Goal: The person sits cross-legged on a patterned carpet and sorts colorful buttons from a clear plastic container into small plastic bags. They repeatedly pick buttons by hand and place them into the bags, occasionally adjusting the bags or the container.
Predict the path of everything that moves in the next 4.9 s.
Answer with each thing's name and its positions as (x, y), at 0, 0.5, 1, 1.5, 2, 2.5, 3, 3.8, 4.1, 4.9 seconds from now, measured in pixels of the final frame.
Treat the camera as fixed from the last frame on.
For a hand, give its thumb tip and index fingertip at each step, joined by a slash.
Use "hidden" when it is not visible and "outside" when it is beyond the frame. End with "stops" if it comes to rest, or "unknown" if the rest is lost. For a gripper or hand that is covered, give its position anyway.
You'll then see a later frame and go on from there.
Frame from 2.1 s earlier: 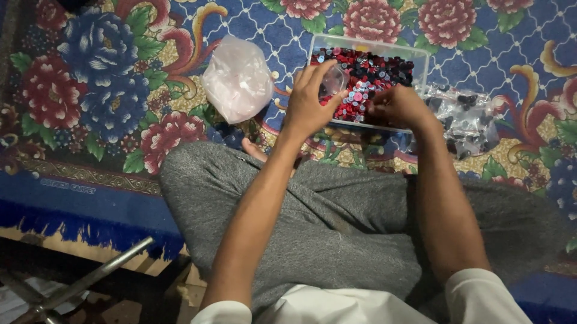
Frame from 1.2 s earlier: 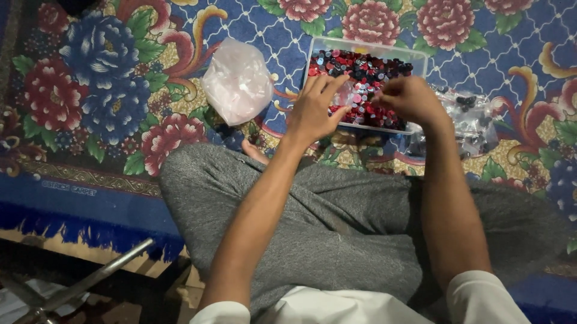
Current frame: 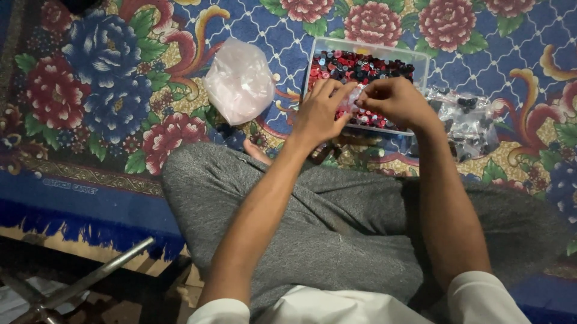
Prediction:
small clear zip bag with dark buttons: (349, 98) (340, 91) (339, 89) (344, 94) (330, 81) (330, 80) (335, 82) (403, 95) (475, 120) (479, 115)
left hand: (349, 117)/(354, 86) (349, 107)/(348, 74) (347, 104)/(346, 72) (350, 110)/(353, 78) (348, 89)/(333, 59) (347, 87)/(333, 58) (349, 94)/(339, 61) (372, 102)/(363, 64) (360, 84)/(359, 57) (248, 94)/(252, 72)
right hand: (359, 105)/(359, 104) (366, 111)/(367, 107) (365, 105)/(367, 107) (360, 97)/(357, 93) (355, 91)/(350, 82) (349, 88)/(349, 86) (363, 86)/(363, 81) (417, 101)/(419, 78) (494, 104)/(488, 106) (494, 127)/(482, 128)

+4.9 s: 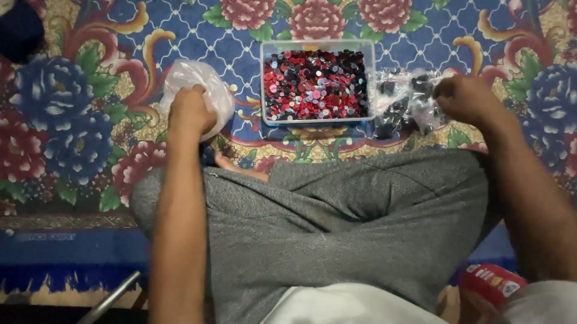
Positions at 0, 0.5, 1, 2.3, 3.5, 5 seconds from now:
small clear zip bag: hidden hidden (215, 72) (300, 88) (306, 96) (302, 107)
left hand: (203, 111)/(203, 89) (196, 102)/(197, 83) (200, 71)/(202, 63) (285, 90)/(274, 77) (304, 104)/(303, 104) (313, 121)/(312, 94)
right hand: (441, 99)/(432, 102) (448, 84)/(436, 81) (324, 99)/(313, 99) (312, 91)/(313, 89) (311, 105)/(315, 99) (361, 111)/(364, 107)

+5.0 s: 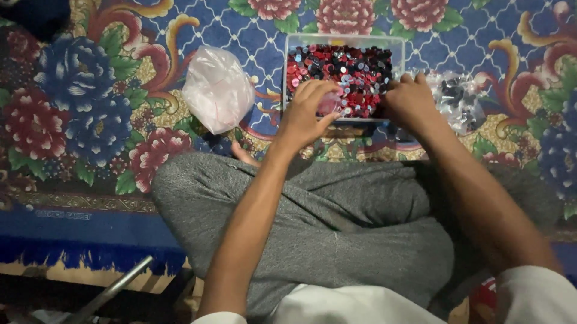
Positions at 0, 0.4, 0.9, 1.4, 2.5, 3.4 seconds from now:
right hand: (387, 111)/(390, 106) (382, 109)/(386, 105) (359, 108)/(357, 103) (372, 98)/(371, 91) (385, 102)/(385, 99) (379, 106)/(375, 106)

